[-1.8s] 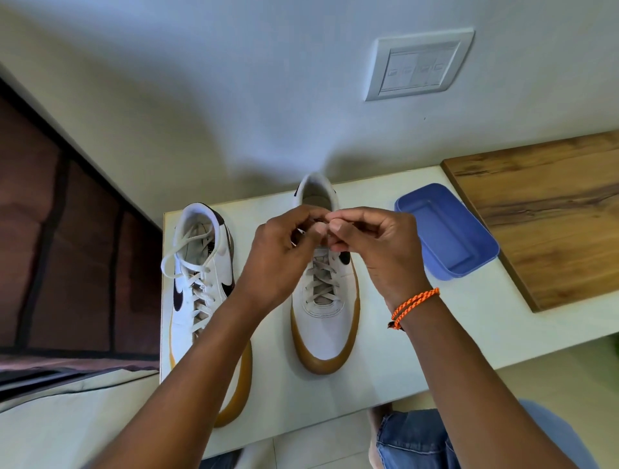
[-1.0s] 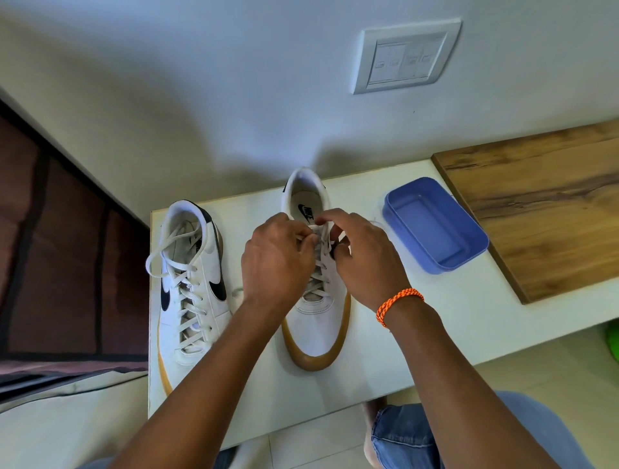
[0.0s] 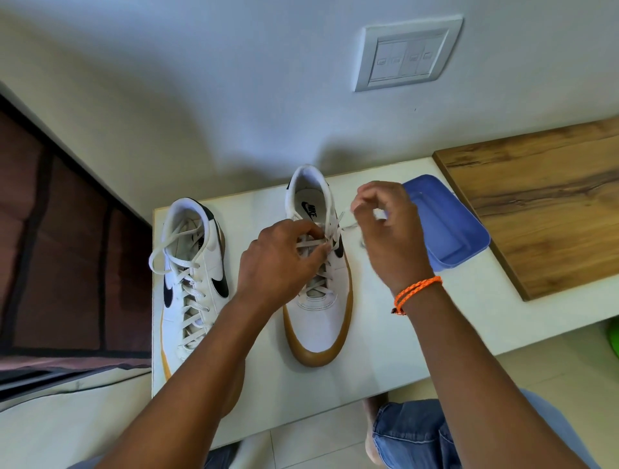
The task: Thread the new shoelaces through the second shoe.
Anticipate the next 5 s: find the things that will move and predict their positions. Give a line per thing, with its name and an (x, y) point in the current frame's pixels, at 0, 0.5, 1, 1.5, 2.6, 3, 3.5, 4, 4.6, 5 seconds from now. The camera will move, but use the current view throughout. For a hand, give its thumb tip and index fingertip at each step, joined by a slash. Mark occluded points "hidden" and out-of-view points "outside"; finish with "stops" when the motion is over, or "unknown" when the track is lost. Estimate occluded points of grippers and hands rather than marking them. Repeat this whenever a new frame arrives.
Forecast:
white flat shoelace: (329, 242) (319, 253) (334, 242) (362, 219) (314, 232) (307, 252) (319, 270) (336, 261) (318, 258) (309, 259)
left hand: (329, 241)/(320, 231) (329, 249)/(317, 224) (329, 251)/(315, 228) (329, 248)/(312, 226) (290, 201)/(302, 201) (256, 188)/(265, 194) (321, 237)/(331, 248) (338, 239)/(343, 244) (309, 237)/(321, 247) (288, 236)/(289, 245)
right hand: (360, 202)/(354, 206) (331, 227)/(335, 236) (349, 202)/(348, 212) (436, 150)/(435, 160) (336, 212)/(320, 218) (344, 291)/(339, 299) (316, 218)/(309, 213) (335, 203)/(323, 207) (325, 218)/(321, 218) (312, 236)/(312, 237)

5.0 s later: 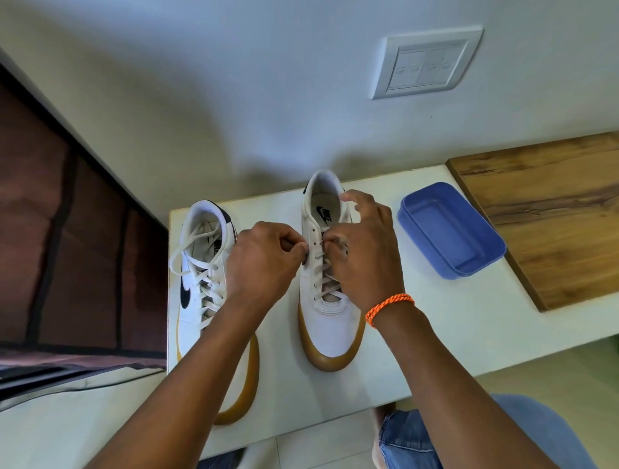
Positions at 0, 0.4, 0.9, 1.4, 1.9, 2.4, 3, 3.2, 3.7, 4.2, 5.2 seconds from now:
white flat shoelace: (324, 263) (324, 265) (325, 264) (323, 263) (319, 247) (318, 245) (320, 254) (318, 246) (322, 252) (321, 242) (317, 258)
left hand: (304, 240)/(305, 249) (304, 243)/(306, 251) (313, 243)/(308, 249) (305, 233)/(308, 245) (274, 210)/(284, 213) (258, 179)/(266, 190) (307, 222)/(305, 243) (297, 202)/(312, 232) (297, 198)/(324, 233) (310, 201)/(329, 208) (298, 198)/(306, 205)
right hand: (327, 240)/(327, 242) (325, 243)/(322, 246) (324, 246)/(322, 241) (325, 242)/(325, 244) (323, 247)/(328, 237) (325, 253)/(328, 235) (323, 252)/(329, 234) (321, 253)/(325, 225) (351, 200)/(348, 201) (315, 225)/(314, 208) (312, 232)/(302, 224)

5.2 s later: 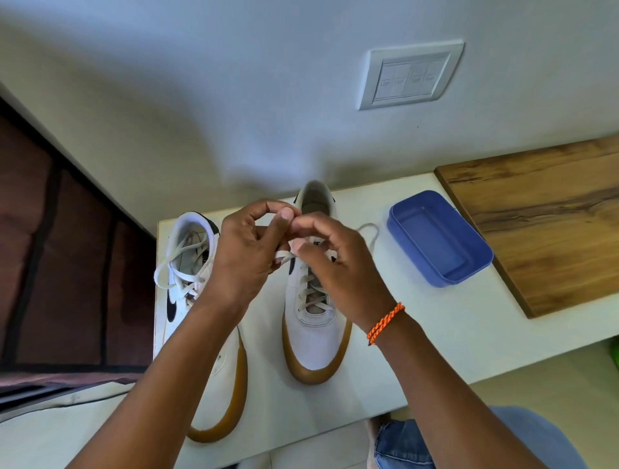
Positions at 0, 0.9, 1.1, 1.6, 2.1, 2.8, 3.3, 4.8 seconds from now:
white flat shoelace: (305, 269) (314, 251) (311, 261) (315, 261) (318, 263) (318, 269) (340, 249) (327, 251)
left hand: (286, 209)/(294, 216) (266, 228)/(271, 234) (290, 215)/(307, 206) (317, 228)/(323, 229) (313, 230)/(312, 231) (320, 242)/(321, 243) (335, 256)/(314, 246) (312, 226)/(310, 228)
right hand: (299, 243)/(290, 235) (358, 215)/(354, 210) (326, 230)/(315, 213) (328, 227)/(327, 207) (336, 238)/(333, 233) (331, 242)/(332, 241) (393, 184)/(391, 187) (385, 217)/(377, 214)

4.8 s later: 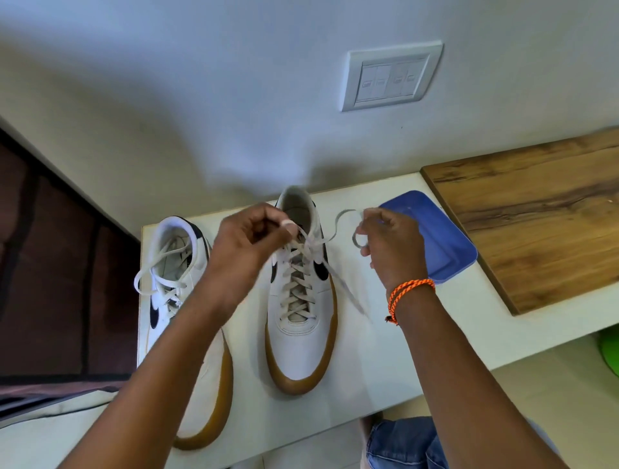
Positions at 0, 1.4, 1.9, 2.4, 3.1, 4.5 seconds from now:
white sneaker with black swoosh and gum sole: (300, 295) (300, 295) (300, 295) (287, 297) (291, 298) (294, 296)
white flat shoelace: (309, 253) (298, 285) (313, 264) (293, 270) (294, 271) (289, 265)
left hand: (292, 228)/(290, 231) (300, 240)/(316, 271) (327, 270)/(335, 300) (270, 242)/(266, 247) (279, 249)/(275, 250) (266, 224)/(266, 242)
right hand: (368, 217)/(360, 215) (294, 225)/(292, 238) (308, 219)/(303, 223) (294, 242)/(299, 239) (291, 245)/(287, 239) (294, 258)/(302, 235)

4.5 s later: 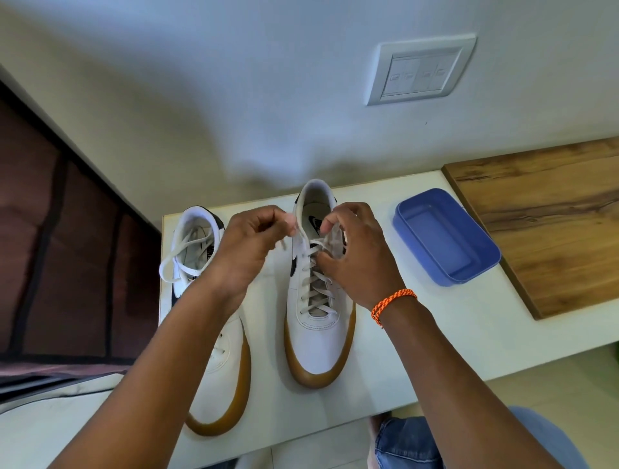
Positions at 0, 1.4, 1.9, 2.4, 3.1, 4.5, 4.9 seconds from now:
white sneaker with black swoosh and gum sole: (317, 290) (326, 286) (326, 286) (326, 286) (326, 286) (326, 286) (337, 298)
white flat shoelace: (312, 259) (324, 252) (323, 266) (348, 283) (362, 244) (331, 225) (333, 279)
left hand: (290, 218)/(290, 236) (282, 229)/(285, 251) (290, 221)/(298, 240) (324, 155)/(356, 176) outside (325, 194)/(331, 201) (321, 210)/(326, 212)
right hand: (315, 253)/(325, 230) (351, 223)/(353, 251) (362, 235)/(359, 256) (398, 130)/(379, 165) (404, 31)/(441, 10) (364, 140)/(373, 118) (336, 211)/(333, 215)

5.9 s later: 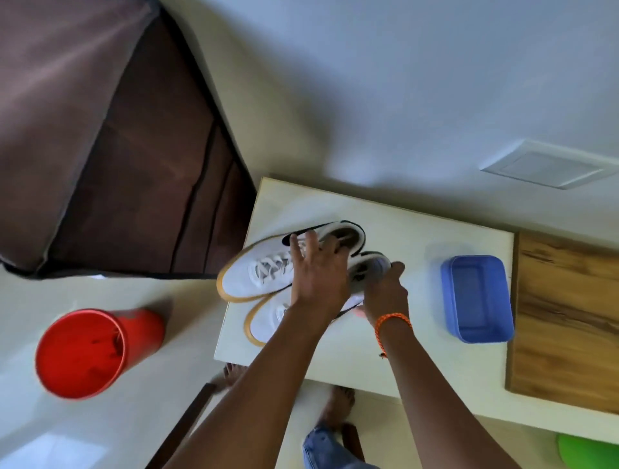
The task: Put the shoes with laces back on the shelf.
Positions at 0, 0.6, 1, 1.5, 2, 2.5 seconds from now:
white sneaker with black swoosh and gum sole: (285, 309) (307, 315) (218, 392) (42, 319) (77, 252) (86, 245)
white sneaker with black swoosh and gum sole: (285, 261) (281, 268) (207, 334) (123, 283) (141, 260) (123, 258)
white flat shoelace: (285, 311) (304, 315) (209, 388) (62, 304) hidden hidden
left hand: (341, 275)/(342, 251) (351, 309)/(336, 327) (257, 389)/(210, 418) (63, 388)/(24, 361) (73, 273)/(64, 248) (85, 255)/(74, 240)
right hand: (374, 274)/(382, 275) (361, 263)/(323, 239) (274, 350)/(242, 317) (148, 343)/(154, 304) (122, 268)/(152, 274) (109, 258)/(140, 252)

